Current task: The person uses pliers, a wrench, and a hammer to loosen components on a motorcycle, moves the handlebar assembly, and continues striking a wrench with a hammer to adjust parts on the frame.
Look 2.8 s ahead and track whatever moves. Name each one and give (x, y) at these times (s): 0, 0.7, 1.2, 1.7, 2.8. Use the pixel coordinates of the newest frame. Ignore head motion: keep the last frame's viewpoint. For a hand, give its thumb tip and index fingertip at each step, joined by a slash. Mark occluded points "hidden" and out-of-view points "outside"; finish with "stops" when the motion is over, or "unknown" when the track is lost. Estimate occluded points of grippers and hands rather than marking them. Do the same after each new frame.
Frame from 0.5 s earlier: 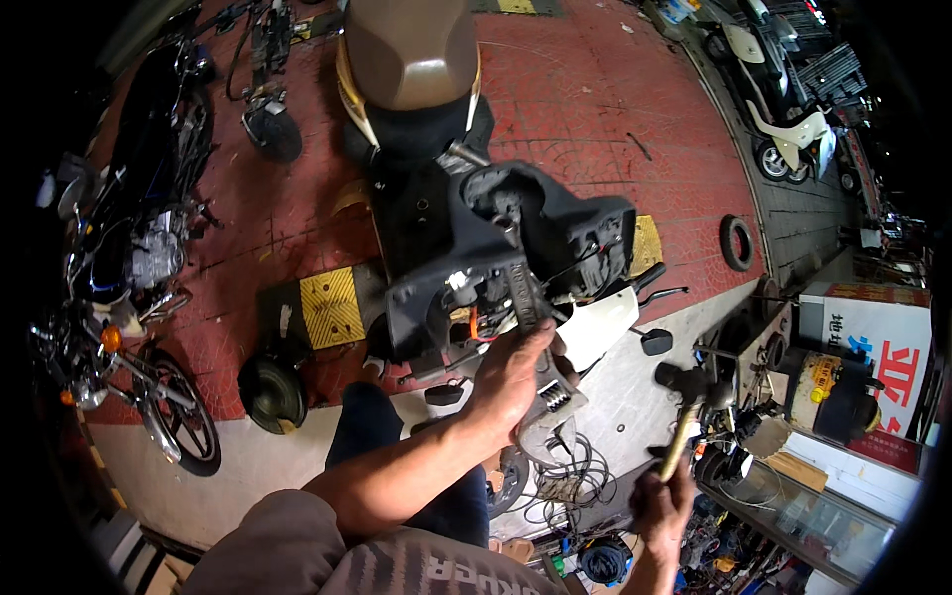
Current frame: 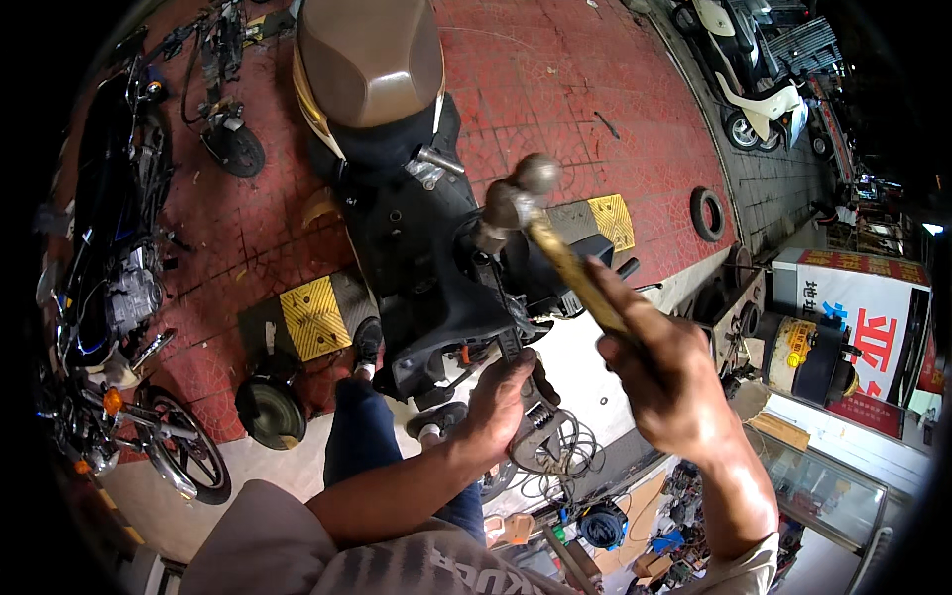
ball-peen hammer with wooden handle: (573, 271) (534, 270) (523, 276) (526, 266) (550, 496)
large adjustable steel wrench: (519, 364) (530, 373) (527, 377) (520, 373) (512, 478)
left hand: (526, 352)/(541, 365) (537, 354)/(549, 376) (535, 350)/(547, 366) (530, 349)/(542, 363) (503, 505)/(503, 502)
right hand: (615, 349)/(608, 283) (587, 321)/(565, 266) (583, 320)/(552, 258) (583, 315)/(552, 255) (543, 484)/(533, 473)

